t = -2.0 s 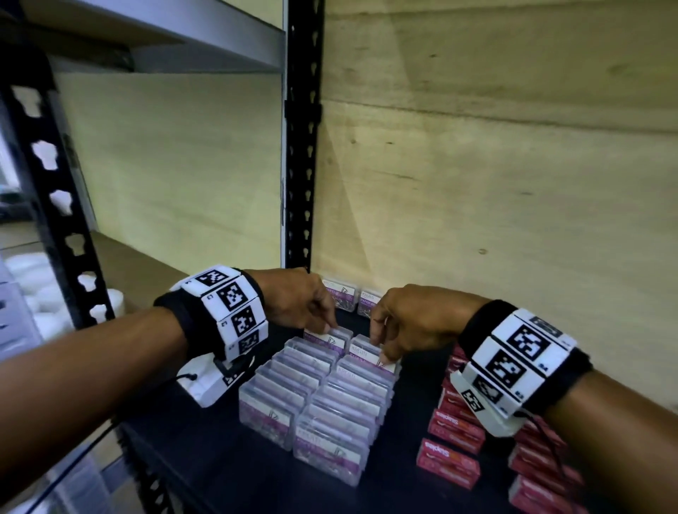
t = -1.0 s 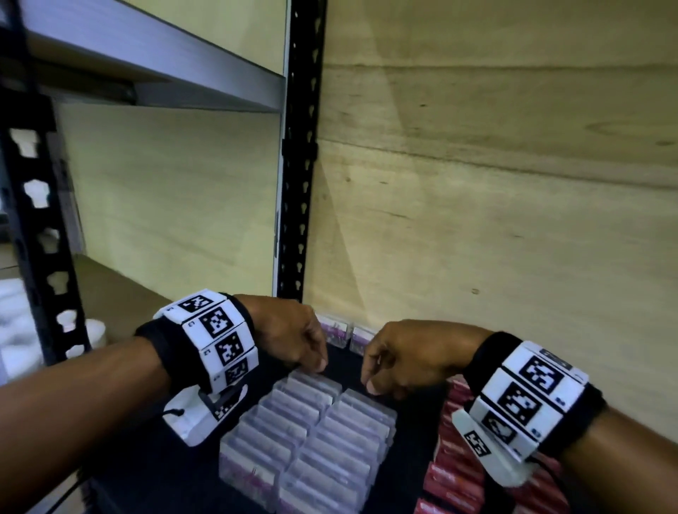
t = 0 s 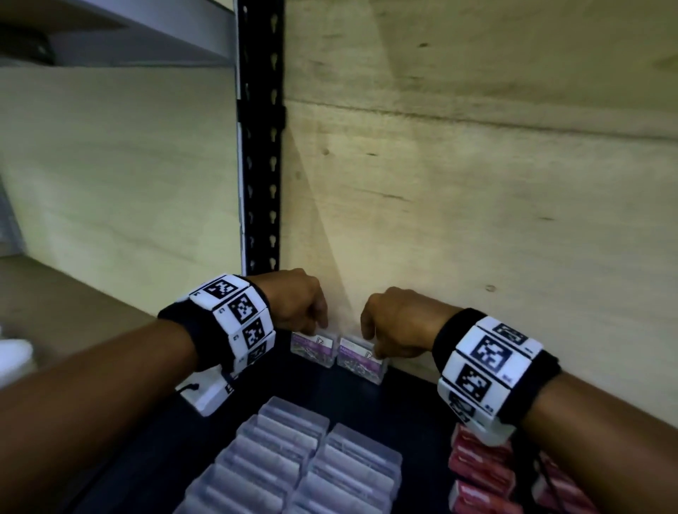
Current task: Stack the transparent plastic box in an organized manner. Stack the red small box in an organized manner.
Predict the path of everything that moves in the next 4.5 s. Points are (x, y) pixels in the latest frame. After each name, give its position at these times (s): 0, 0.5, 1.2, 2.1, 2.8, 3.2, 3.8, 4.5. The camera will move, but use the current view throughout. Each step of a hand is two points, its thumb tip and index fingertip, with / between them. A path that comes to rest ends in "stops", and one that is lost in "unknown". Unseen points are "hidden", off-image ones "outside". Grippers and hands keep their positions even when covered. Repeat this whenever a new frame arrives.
transparent plastic box: (314, 347) (307, 389) (314, 416) (305, 408) stops
transparent plastic box: (362, 359) (366, 410) (374, 440) (371, 432) stops
left hand: (317, 327)/(328, 324) (317, 368)/(324, 365) (322, 411)/(319, 405) outside outside outside outside outside
right hand: (374, 351)/(370, 333) (378, 396)/(368, 376) (390, 443)/(371, 424) outside outside outside outside outside

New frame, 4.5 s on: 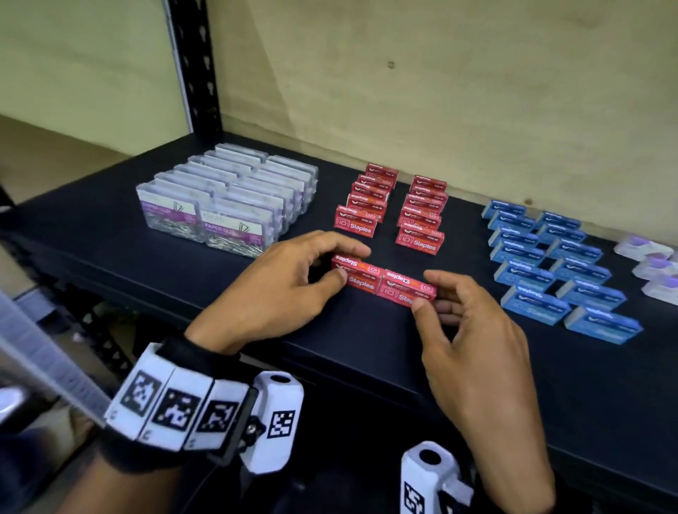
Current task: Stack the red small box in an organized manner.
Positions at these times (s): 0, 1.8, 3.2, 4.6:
small red staples box: (356, 221) (354, 239) (370, 264) (360, 259)
small red staples box: (420, 240) (417, 260) (403, 277) (412, 276)
left hand: (350, 275)/(372, 251) (346, 226)/(354, 224) (353, 282)/(376, 262) (360, 190)/(365, 192)
right hand: (417, 297)/(421, 270) (442, 256)/(425, 251) (409, 306)/(395, 284) (446, 219)/(432, 219)

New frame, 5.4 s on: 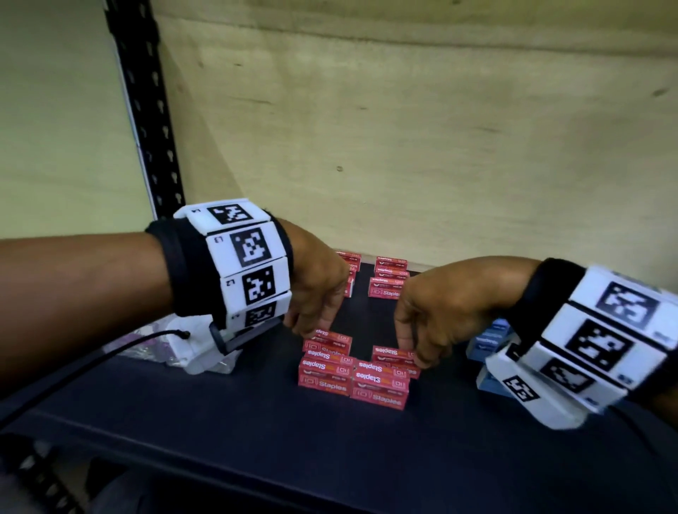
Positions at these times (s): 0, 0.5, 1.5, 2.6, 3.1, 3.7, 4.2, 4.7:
small red staples box: (349, 287) (349, 287) (349, 287) (336, 299) (330, 337) (334, 341) stops
small red staples box: (386, 288) (386, 288) (386, 288) (384, 309) (395, 352) (391, 353) stops
left hand: (310, 326)/(323, 327) (306, 341)/(320, 344) (323, 266)/(324, 265) (324, 286)/(327, 285) (311, 335)/(319, 333) (309, 338)/(332, 341) (312, 341)/(337, 342) (315, 305)/(327, 302)
right hand: (426, 354)/(408, 355) (417, 360)/(405, 367) (405, 285)/(400, 282) (407, 315)/(406, 311) (416, 368)/(409, 356) (420, 374)/(398, 361) (411, 375)/(390, 362) (409, 327)/(397, 318)

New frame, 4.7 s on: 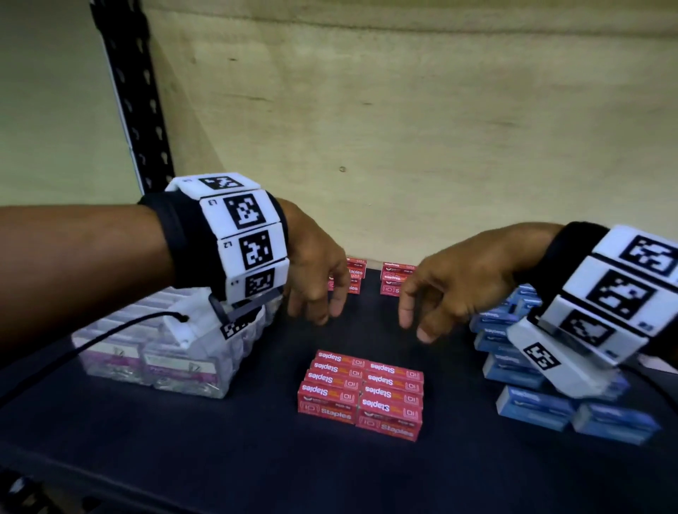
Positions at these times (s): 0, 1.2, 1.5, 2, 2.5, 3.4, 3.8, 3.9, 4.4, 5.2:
small red staples box: (351, 283) (341, 308) (336, 338) (327, 352) (342, 352) stops
small red staples box: (393, 285) (398, 311) (398, 349) (407, 368) (395, 364) stops
small red staples box: (356, 266) (356, 266) (356, 266) (356, 266) (356, 266) (356, 266) (356, 266) (356, 266) (351, 266) (343, 339)
small red staples box: (397, 269) (397, 269) (397, 269) (397, 269) (397, 269) (397, 269) (397, 269) (397, 269) (398, 272) (399, 347)
left hand: (316, 319)/(330, 315) (318, 293)/(326, 294) (310, 319)/(323, 322) (293, 347)/(318, 343) (315, 353)/(334, 352) (301, 334)/(337, 337) (332, 257)/(334, 253) (333, 255)/(335, 245) (342, 245)/(335, 253) (330, 339)/(333, 329)
right hand: (421, 345)/(407, 333) (420, 319)/(416, 315) (417, 357)/(413, 349) (436, 391)/(412, 371) (424, 386)/(401, 371) (435, 377)/(400, 361) (426, 267)/(415, 260) (426, 266)/(420, 258) (416, 276)/(416, 271) (419, 362)/(415, 350)

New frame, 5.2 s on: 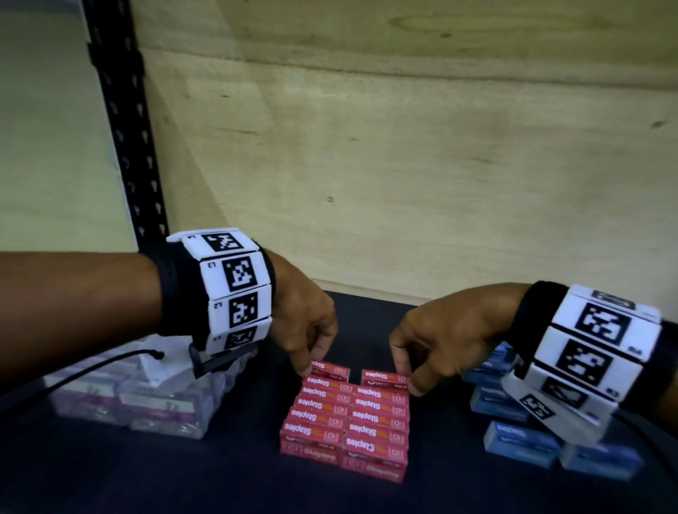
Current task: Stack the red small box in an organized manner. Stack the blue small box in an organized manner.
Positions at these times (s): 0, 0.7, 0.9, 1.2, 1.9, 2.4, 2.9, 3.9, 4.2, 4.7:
small blue staples box: (521, 443) (521, 443) (521, 443) (521, 443) (519, 442) (543, 470) outside outside stops
small blue staples box: (601, 460) (601, 460) (601, 460) (601, 460) (589, 454) (611, 502) outside outside outside outside
left hand: (315, 371)/(319, 360) (307, 381)/(329, 376) (312, 381)/(334, 378) (300, 352)/(341, 355) (534, 447)/(514, 409) (547, 456)/(532, 434) outside/(562, 501) outside/(544, 502) outside/(531, 458) (542, 400)/(519, 374)
right hand: (406, 395)/(402, 381) (407, 404)/(387, 393) (409, 404)/(389, 393) (419, 400)/(390, 383) (633, 459)/(614, 430) (651, 500)/(646, 485) outside outside outside (646, 432)/(618, 398)

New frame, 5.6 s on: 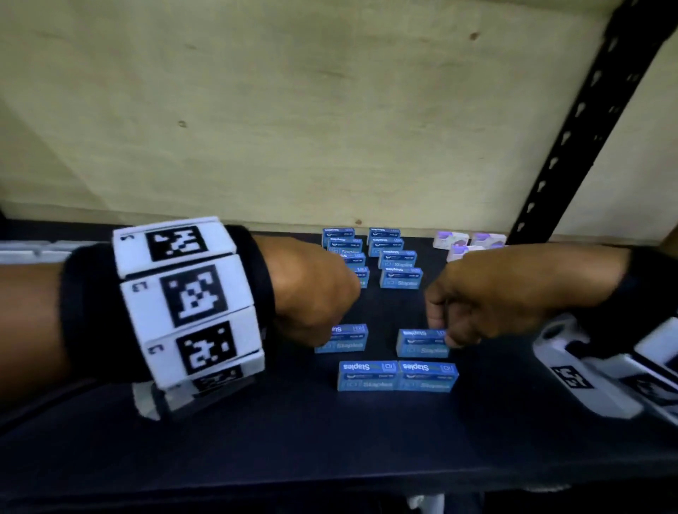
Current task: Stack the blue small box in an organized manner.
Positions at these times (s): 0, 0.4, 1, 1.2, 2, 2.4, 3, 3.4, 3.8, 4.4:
small blue staples box: (343, 338) (341, 360) (381, 356) (372, 353) stops
small blue staples box: (423, 343) (436, 359) (424, 356) stops
small blue staples box: (360, 278) (360, 278) (360, 278) (357, 279) (348, 285) (345, 338) (355, 344) (376, 344) (366, 346) (366, 346)
small blue staples box: (400, 279) (400, 279) (400, 279) (400, 279) (404, 289) (426, 341) (435, 346) (421, 345) stops
left hand: (326, 320)/(322, 316) (331, 359)/(345, 341) (384, 391)/(384, 353) (390, 372)/(379, 330) (338, 271)/(338, 270) (342, 326)/(338, 321) (341, 402)/(362, 348) (378, 400)/(379, 349) (362, 260)/(348, 241) (341, 268)/(344, 262)
right hand: (445, 335)/(439, 336) (455, 373)/(441, 354) (422, 391)/(403, 355) (436, 374)/(409, 334) (419, 294)/(418, 284) (438, 346)/(438, 339) (441, 397)/(414, 349) (425, 399)/(397, 350) (414, 266)/(408, 255) (419, 268)/(417, 267)

